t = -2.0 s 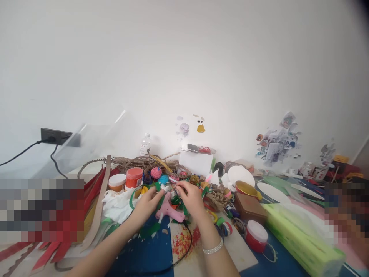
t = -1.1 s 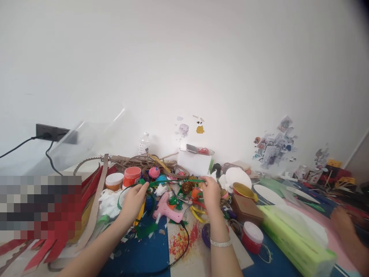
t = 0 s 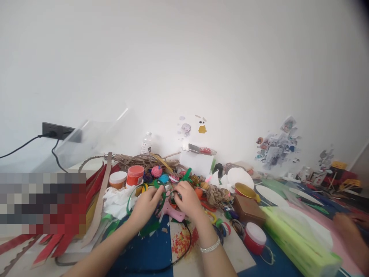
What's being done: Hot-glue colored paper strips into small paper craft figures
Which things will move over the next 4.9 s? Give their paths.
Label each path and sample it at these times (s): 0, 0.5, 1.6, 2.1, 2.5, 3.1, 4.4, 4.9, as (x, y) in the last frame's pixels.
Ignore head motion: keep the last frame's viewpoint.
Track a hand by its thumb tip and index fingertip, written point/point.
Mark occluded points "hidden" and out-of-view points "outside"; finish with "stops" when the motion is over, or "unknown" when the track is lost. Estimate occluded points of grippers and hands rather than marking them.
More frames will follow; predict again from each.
long green paper strip: (161, 189) (170, 177) (175, 195) (180, 180) (175, 178) (190, 171) (173, 181) (180, 179)
left hand: (164, 187)/(158, 201) (163, 190)/(159, 189) (172, 199)/(172, 204) (154, 185)/(155, 189) (145, 181)/(147, 185) (149, 182)/(150, 187) (154, 191)/(154, 198) (153, 190)/(152, 198)
right hand: (177, 193)/(172, 194) (187, 181)/(185, 187) (185, 182)/(183, 188) (201, 182)/(198, 179) (204, 181)/(202, 181) (212, 175)/(216, 167) (212, 183)/(206, 175) (215, 178)/(213, 184)

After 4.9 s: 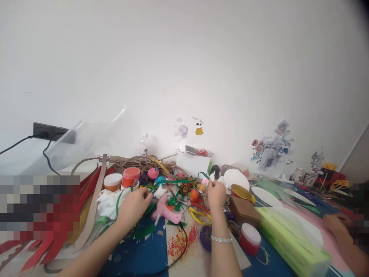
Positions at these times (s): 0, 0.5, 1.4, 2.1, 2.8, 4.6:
long green paper strip: (176, 182) (176, 186) (167, 199) (169, 193) (187, 192) (184, 187)
left hand: (149, 193)/(148, 200) (147, 191)/(147, 201) (166, 197)/(166, 202) (162, 194)/(164, 196) (166, 205)/(160, 206) (165, 199)/(166, 197)
right hand: (211, 180)/(209, 186) (211, 185)/(212, 184) (169, 189)/(170, 197) (176, 184)/(177, 188) (219, 178)/(214, 175) (200, 176)/(193, 183)

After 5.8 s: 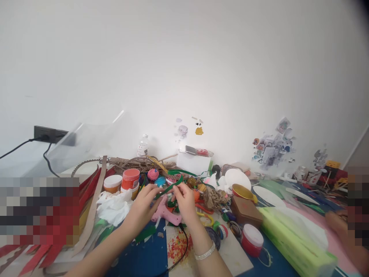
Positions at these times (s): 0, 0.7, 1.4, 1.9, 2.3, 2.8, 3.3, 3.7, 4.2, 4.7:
long green paper strip: (169, 188) (172, 191) (176, 186) (184, 182) (178, 181) (191, 176) (173, 221) (161, 223) (157, 229) (154, 232)
left hand: (161, 197)/(164, 191) (165, 199)/(165, 202) (158, 196)/(161, 191) (150, 189)/(153, 181) (147, 185)/(150, 183) (164, 205)/(169, 207) (160, 203)/(169, 211) (162, 194)/(162, 197) stops
right hand: (174, 185)/(171, 194) (175, 190)/(177, 199) (187, 181)/(185, 189) (217, 181)/(213, 186) (196, 179)/(195, 190) (167, 191)/(163, 189) (169, 190)/(165, 194) (167, 192)/(164, 195) (166, 192)/(163, 196) (165, 196)/(162, 197)

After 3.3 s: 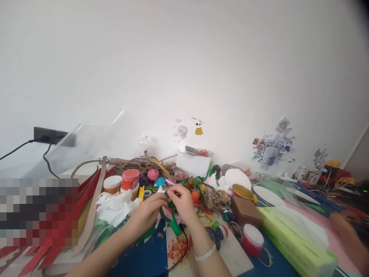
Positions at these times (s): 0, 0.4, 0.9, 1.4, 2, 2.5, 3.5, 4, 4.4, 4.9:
long green paper strip: (173, 221) (160, 223) (157, 229) (154, 232) (147, 229) (158, 231) (165, 234) (159, 235) (168, 232) (167, 229)
left hand: (160, 203)/(169, 211) (162, 194)/(161, 198) (161, 197)/(161, 202) (161, 197)/(162, 200) (160, 194)/(160, 203) (162, 195)/(160, 203) (162, 196)/(158, 207) (162, 198)/(159, 206) (163, 196)/(159, 206) (165, 198)/(160, 204)
right hand: (169, 190)/(165, 194) (166, 192)/(163, 195) (165, 192)/(163, 196) (164, 196)/(162, 197) (165, 196)/(161, 198) (163, 197)/(161, 203) (164, 199)/(162, 201) (163, 200)/(160, 205) (163, 200)/(160, 205) (163, 198)/(162, 201)

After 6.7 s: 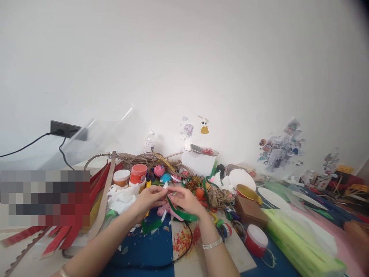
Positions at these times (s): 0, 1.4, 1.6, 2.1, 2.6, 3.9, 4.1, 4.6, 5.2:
long green paper strip: (182, 214) (206, 195) (206, 195) (206, 196) (205, 193) (207, 195) stops
left hand: (170, 189)/(167, 193) (171, 194)/(166, 198) (171, 194)/(168, 199) (171, 197)/(165, 204) (171, 196)/(166, 205) (172, 197)/(166, 207) (170, 195)/(163, 206) stops
right hand: (170, 199)/(166, 190) (168, 196)/(162, 193) (169, 196)/(165, 195) (169, 199)/(161, 197) (167, 202)/(163, 198) (166, 201)/(165, 199) (165, 202)/(161, 197) stops

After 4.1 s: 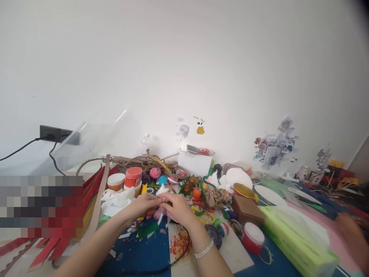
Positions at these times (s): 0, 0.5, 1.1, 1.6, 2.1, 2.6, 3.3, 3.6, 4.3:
long green paper strip: (203, 195) (203, 196) (203, 197) (203, 197) (203, 197) (203, 197) (203, 198) (203, 199) (199, 203)

